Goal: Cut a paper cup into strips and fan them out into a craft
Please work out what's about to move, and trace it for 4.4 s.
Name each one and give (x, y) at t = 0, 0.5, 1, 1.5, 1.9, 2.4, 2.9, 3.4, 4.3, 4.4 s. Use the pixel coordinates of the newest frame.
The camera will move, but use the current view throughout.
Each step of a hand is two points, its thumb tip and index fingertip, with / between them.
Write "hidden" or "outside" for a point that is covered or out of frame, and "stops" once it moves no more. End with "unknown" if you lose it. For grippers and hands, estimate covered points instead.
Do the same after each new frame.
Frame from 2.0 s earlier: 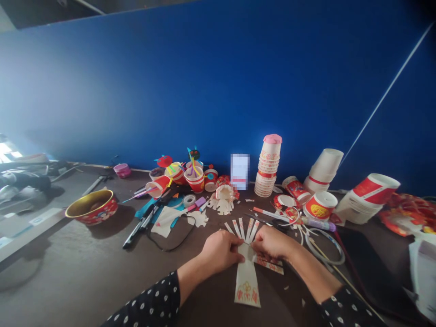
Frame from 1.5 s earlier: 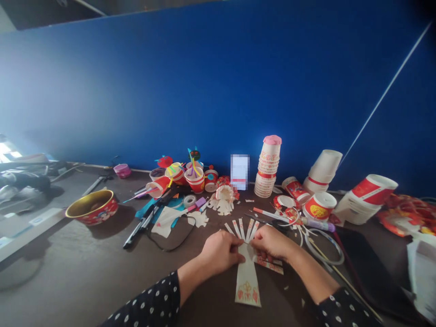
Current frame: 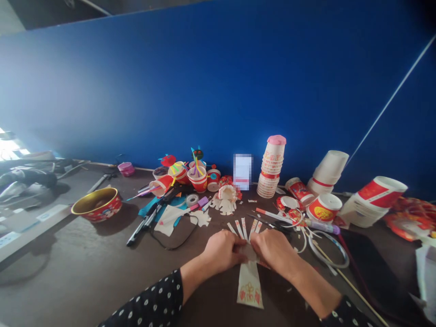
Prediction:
left hand: (246, 262)/(242, 255) (246, 260)/(244, 252) (247, 259)/(242, 252) (245, 251)/(243, 251) (238, 256)/(237, 260) (245, 253)/(243, 253) (243, 245)/(240, 251) (243, 249)/(238, 253) (243, 249)/(239, 246) (242, 249)/(239, 246)
right hand: (256, 242)/(257, 248) (255, 242)/(256, 246) (251, 242)/(254, 250) (253, 240)/(253, 245) (252, 242)/(253, 250) (255, 256)/(256, 258) (254, 249)/(252, 250) (251, 246)/(251, 251) (253, 248)/(242, 242) (253, 248)/(242, 242)

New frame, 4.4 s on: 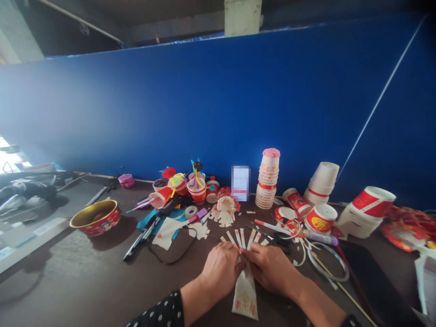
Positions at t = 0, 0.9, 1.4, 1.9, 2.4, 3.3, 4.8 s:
left hand: (241, 263)/(238, 261) (238, 277)/(237, 277) (239, 267)/(236, 268) (240, 265)/(233, 269) (241, 266)/(236, 268) (236, 263)/(237, 267) (237, 265)/(237, 259)
right hand: (252, 262)/(241, 256) (246, 263)/(244, 267) (248, 263)/(240, 260) (249, 264)/(241, 262) (249, 265)/(239, 261) (248, 262)/(237, 256) (249, 263)/(236, 257)

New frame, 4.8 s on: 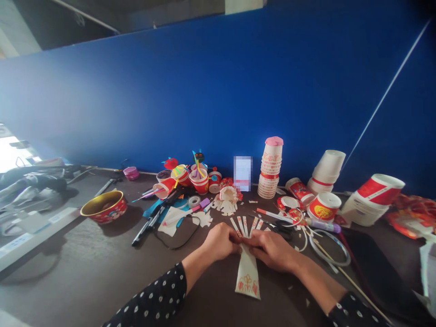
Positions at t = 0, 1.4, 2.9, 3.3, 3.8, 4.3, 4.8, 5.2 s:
left hand: (240, 251)/(240, 245) (243, 254)/(241, 244) (245, 258)/(241, 243) (245, 249)/(240, 239) (238, 232)/(234, 225) (244, 247)/(249, 240) (245, 248)/(250, 240) (247, 245)/(247, 244)
right hand: (252, 249)/(239, 244) (257, 254)/(243, 237) (253, 256)/(242, 237) (252, 258)/(243, 235) (253, 242)/(247, 232) (258, 238)/(255, 244) (263, 251)/(262, 252) (261, 248)/(254, 246)

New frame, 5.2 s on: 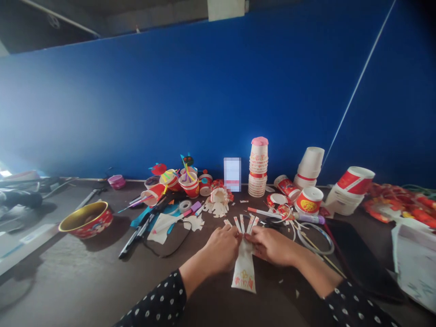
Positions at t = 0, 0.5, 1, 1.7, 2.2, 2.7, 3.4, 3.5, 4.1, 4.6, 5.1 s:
paper cup cut into fanned strips: (245, 249) (245, 245) (247, 251) (245, 248) (240, 251) (240, 250) (237, 251) (236, 250) (237, 251) stops
left hand: (239, 245)/(239, 244) (238, 239)/(241, 238) (251, 271)/(256, 236) (248, 253)/(243, 239) (236, 252)/(248, 243) (237, 256)/(243, 252) (236, 261)/(236, 253) (238, 262)/(235, 252) (241, 259)/(236, 254) (243, 256)/(237, 250) (236, 241)/(223, 216)
right hand: (253, 247)/(246, 245) (255, 227)/(246, 224) (258, 234)/(245, 215) (254, 234)/(244, 220) (255, 247)/(245, 251) (254, 253)/(246, 255) (253, 252)/(243, 253) (253, 253)/(243, 252) (251, 253)/(243, 255) (250, 251)/(246, 252) (278, 226)/(272, 228)

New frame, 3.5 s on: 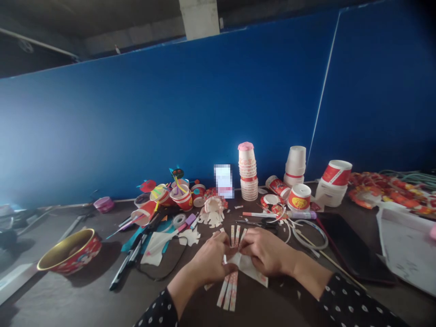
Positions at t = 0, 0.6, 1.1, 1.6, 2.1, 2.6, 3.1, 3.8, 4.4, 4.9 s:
paper cup cut into fanned strips: (235, 259) (236, 259) (236, 257) (239, 259) (239, 260) (239, 255) (239, 253) (238, 253) (235, 251) (240, 225)
black-handled scissors: (258, 224) (258, 224) (258, 224) (258, 224) (260, 225) (261, 216) (260, 220) (259, 223) (257, 225) (272, 201)
left hand: (238, 271)/(235, 261) (241, 267)/(236, 262) (242, 264)/(236, 258) (234, 249)/(219, 225) (236, 256)/(224, 240) (240, 256)/(224, 230) (234, 247)/(230, 233) (241, 258)/(229, 238) (239, 254)/(229, 235) (225, 228)/(211, 216)
right hand: (251, 259)/(242, 260) (249, 259)/(242, 262) (249, 258)/(245, 259) (273, 226)/(268, 229) (273, 226)/(269, 230) (264, 219)/(262, 217) (260, 218)/(256, 206) (265, 232)/(263, 226) (256, 238)/(258, 227) (266, 217)/(267, 203)

